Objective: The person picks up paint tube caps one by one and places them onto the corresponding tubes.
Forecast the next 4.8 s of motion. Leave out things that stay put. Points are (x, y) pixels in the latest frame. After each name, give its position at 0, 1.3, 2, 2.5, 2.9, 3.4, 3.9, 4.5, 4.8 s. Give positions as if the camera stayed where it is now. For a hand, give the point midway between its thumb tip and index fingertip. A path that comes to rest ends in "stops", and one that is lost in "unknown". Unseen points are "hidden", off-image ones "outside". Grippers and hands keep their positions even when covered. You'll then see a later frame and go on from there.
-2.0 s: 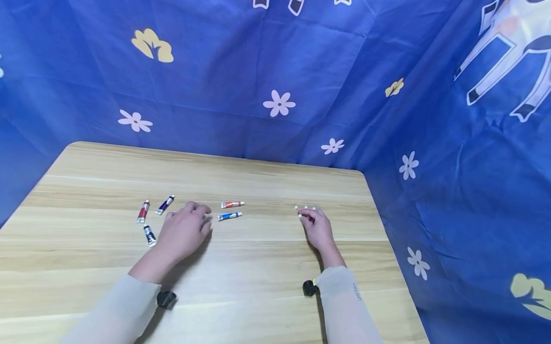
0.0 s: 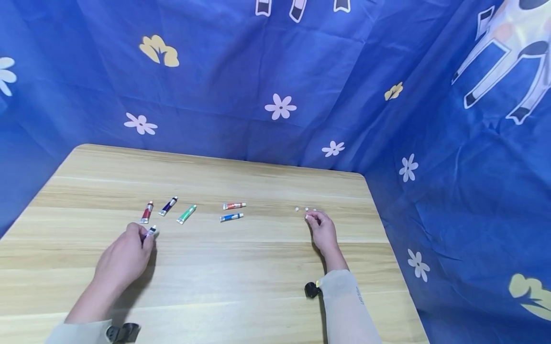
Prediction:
dark blue paint tube: (151, 232) (161, 234) (193, 230) (203, 228) (215, 233) (226, 238) (230, 240) stops
small white cap: (307, 217) (315, 213) (306, 218) (296, 219) (274, 225) (248, 234) (244, 238) stops
left hand: (131, 236) (143, 235) (170, 232) (181, 230) (192, 236) (202, 241) (207, 242) stops
right hand: (292, 216) (299, 213) (291, 217) (281, 220) (258, 225) (232, 235) (227, 239) (228, 241) (229, 245)

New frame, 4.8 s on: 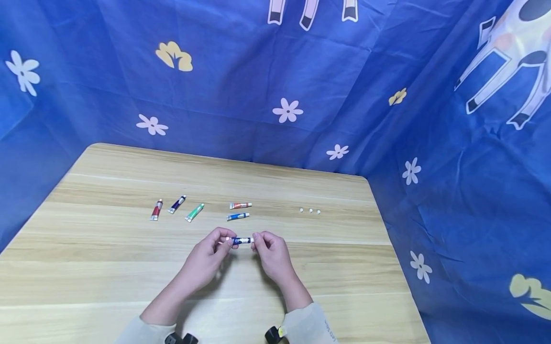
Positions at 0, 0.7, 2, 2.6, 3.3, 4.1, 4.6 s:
dark blue paint tube: (240, 241) (240, 241) (240, 242) (241, 247) (239, 249) (239, 233) (239, 230)
small white cap: (252, 240) (254, 239) (254, 241) (254, 245) (251, 248) (249, 233) (248, 229)
right hand: (237, 242) (243, 239) (239, 244) (240, 247) (237, 249) (248, 243) (268, 235)

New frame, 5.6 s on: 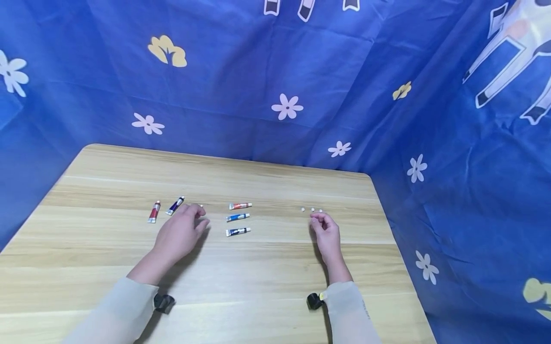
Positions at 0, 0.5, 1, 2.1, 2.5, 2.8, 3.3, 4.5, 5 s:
green paint tube: (194, 213) (195, 212) (196, 212) (195, 211) (195, 211) (196, 212) (191, 212) (198, 222) (213, 232)
small white cap: (320, 210) (320, 210) (320, 210) (320, 209) (321, 210) (320, 210) (324, 208) (326, 212) (307, 219)
left hand: (190, 218) (176, 215) (177, 213) (176, 215) (175, 215) (176, 216) (175, 215) (181, 224) (193, 233)
right hand: (297, 218) (306, 211) (310, 206) (306, 210) (306, 210) (306, 210) (310, 209) (311, 210) (291, 218)

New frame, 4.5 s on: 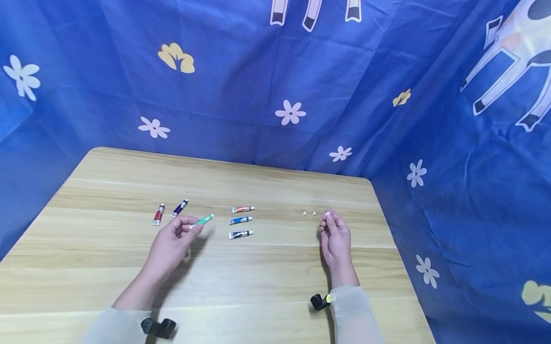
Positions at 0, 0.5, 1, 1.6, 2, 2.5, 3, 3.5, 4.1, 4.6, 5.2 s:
green paint tube: (202, 222) (217, 232) (231, 238) (240, 242) (242, 244) (242, 245) (245, 249) (242, 247) (244, 246) (247, 249) (247, 253)
small white cap: (327, 214) (309, 220) (284, 228) (257, 240) (254, 243) (254, 244) (258, 248) (255, 245) (256, 245) (259, 247) (259, 250)
left hand: (186, 224) (197, 233) (209, 239) (218, 243) (220, 245) (222, 247) (223, 250) (220, 249) (222, 249) (226, 253) (228, 256)
right hand: (312, 213) (293, 220) (268, 229) (242, 240) (239, 243) (240, 245) (242, 249) (241, 243) (240, 246) (242, 248) (243, 251)

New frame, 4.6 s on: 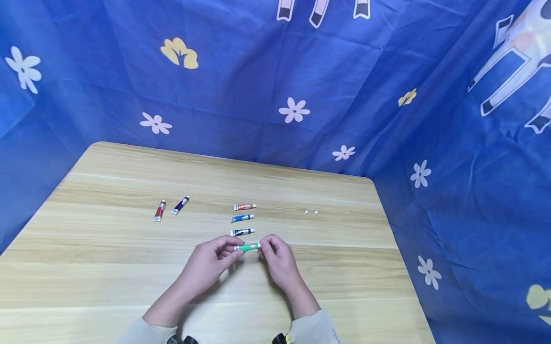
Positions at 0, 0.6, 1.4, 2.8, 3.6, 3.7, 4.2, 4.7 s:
left hand: (228, 251) (230, 254) (227, 249) (194, 231) (138, 208) (138, 210) (140, 213) (141, 216)
right hand: (243, 246) (245, 250) (248, 246) (275, 231) (295, 223) (297, 222) (304, 216) (301, 210)

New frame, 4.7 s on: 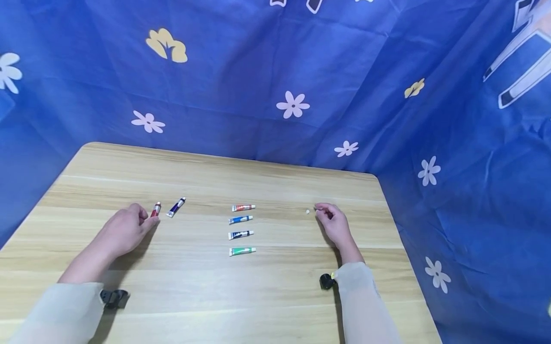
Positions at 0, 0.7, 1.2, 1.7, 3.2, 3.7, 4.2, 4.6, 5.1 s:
crimson red paint tube: (155, 211) (156, 211) (156, 211) (157, 213) (173, 232) (185, 237) (196, 235) (221, 238) (238, 245)
small white cap: (317, 211) (317, 210) (318, 211) (319, 210) (342, 208) (345, 213) (338, 217) (305, 227) (273, 239)
left hand: (133, 220) (134, 220) (134, 217) (132, 220) (154, 241) (165, 243) (175, 241) (200, 242) (216, 247)
right hand: (302, 210) (303, 210) (302, 211) (304, 209) (327, 206) (332, 210) (325, 215) (293, 226) (256, 238)

